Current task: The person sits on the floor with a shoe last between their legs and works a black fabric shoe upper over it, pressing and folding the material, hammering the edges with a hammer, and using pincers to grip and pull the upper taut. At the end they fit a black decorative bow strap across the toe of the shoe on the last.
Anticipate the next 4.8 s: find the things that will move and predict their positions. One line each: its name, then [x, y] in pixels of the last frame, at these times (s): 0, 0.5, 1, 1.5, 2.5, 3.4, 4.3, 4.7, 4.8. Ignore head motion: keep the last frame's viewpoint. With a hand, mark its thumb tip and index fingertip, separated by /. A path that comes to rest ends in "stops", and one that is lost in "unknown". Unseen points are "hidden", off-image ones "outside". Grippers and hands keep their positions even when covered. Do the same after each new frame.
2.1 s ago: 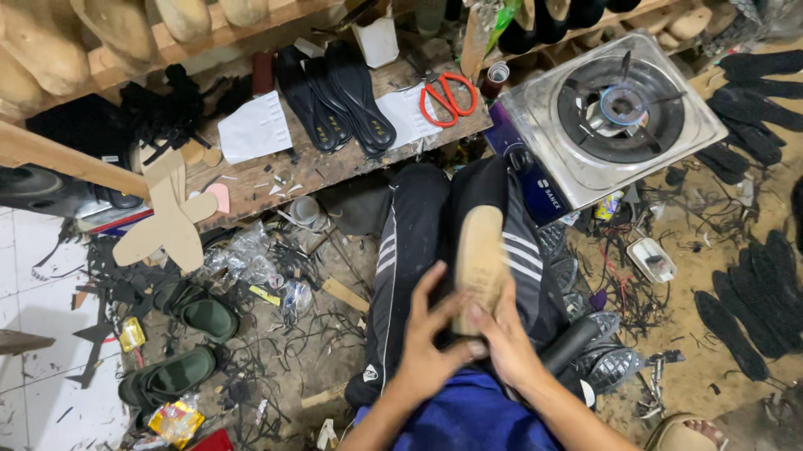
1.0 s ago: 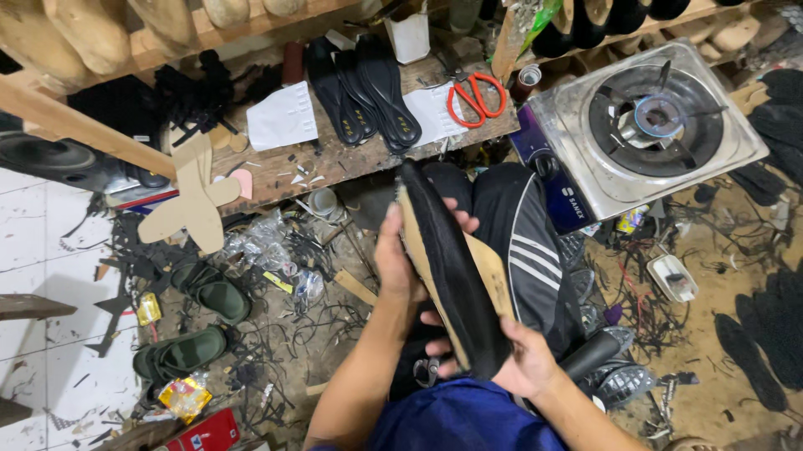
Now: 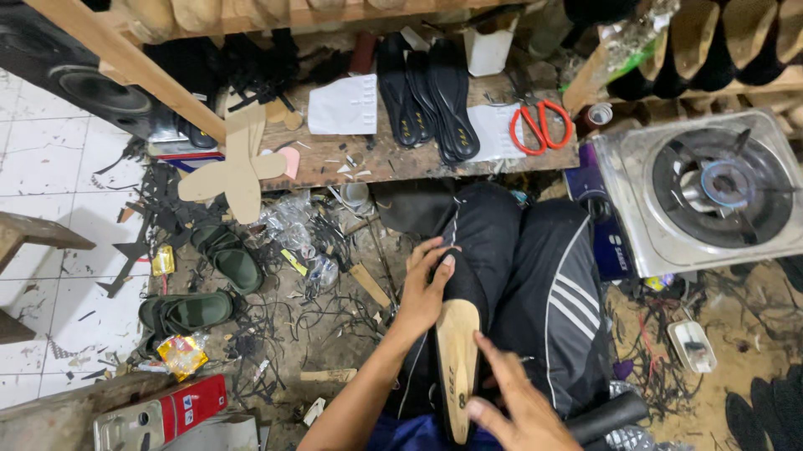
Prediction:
wooden shoe last with black upper: [458, 345] [465, 342] [465, 342] [465, 342] [465, 342] [465, 342] [465, 342] [464, 365] [465, 344]
black decorative bow strap: hidden hidden hidden hidden hidden [253, 120] [457, 280] [486, 281] [483, 277]
pile of black bow straps: [261, 69] [261, 69] [266, 76] [264, 77] [257, 99] [284, 138] stops
left hand: [448, 263]/[452, 254] [315, 113]/[306, 103] [282, 69]/[275, 77] [290, 91]/[278, 62] [319, 75]/[303, 48] [267, 114]/[261, 97] [428, 291]/[455, 259] [490, 306]/[485, 264] [470, 271]/[475, 250]
right hand: [466, 407]/[479, 337] [537, 344]/[537, 320] [540, 349]/[536, 327] [535, 342]/[532, 321] [540, 334]/[535, 323] [539, 332]/[533, 323] [489, 293]/[515, 243] [502, 296]/[502, 255] [492, 314]/[495, 254]

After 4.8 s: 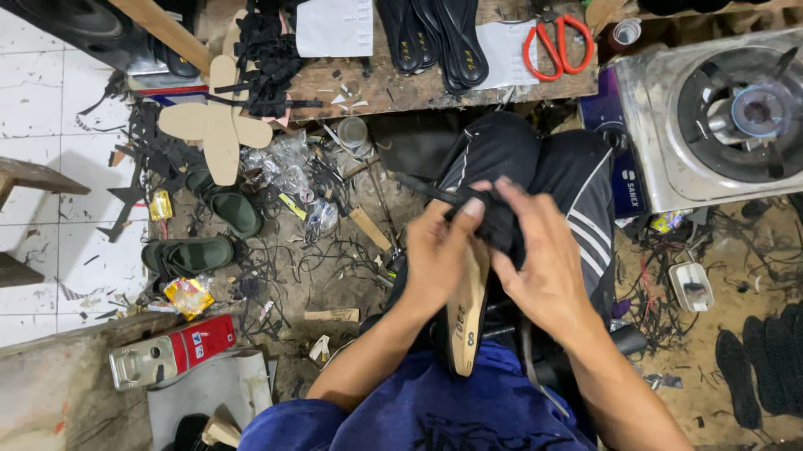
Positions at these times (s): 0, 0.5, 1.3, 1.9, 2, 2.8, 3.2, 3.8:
black decorative bow strap: [489, 215] [492, 218] [500, 229] [446, 193] [459, 201] [471, 232] [470, 238] [500, 245]
left hand: [476, 210]/[482, 188] [459, 207]/[478, 186] [464, 222]/[471, 177] [433, 196]/[409, 161] [450, 210]/[429, 174] [437, 220]/[435, 222] [439, 229]/[437, 230] [463, 237]/[462, 234]
right hand: [497, 254]/[504, 190] [539, 227]/[529, 221] [540, 236]/[533, 221] [529, 256]/[520, 256] [490, 276]/[481, 262] [509, 233]/[509, 240] [499, 240]/[505, 245] [537, 252]/[541, 254]

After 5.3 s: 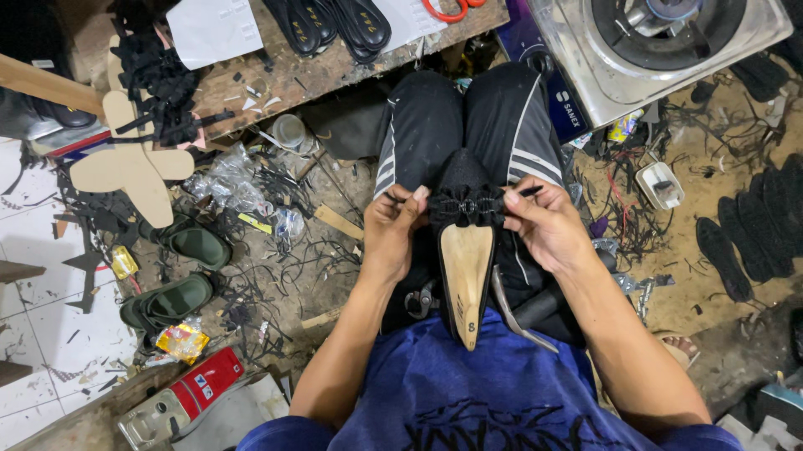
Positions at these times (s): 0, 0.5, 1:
left hand: [421, 196]/[418, 205] [418, 198]/[415, 204] [405, 204]/[402, 219]
right hand: [510, 194]/[515, 197] [515, 198]/[519, 203] [515, 212]/[521, 212]

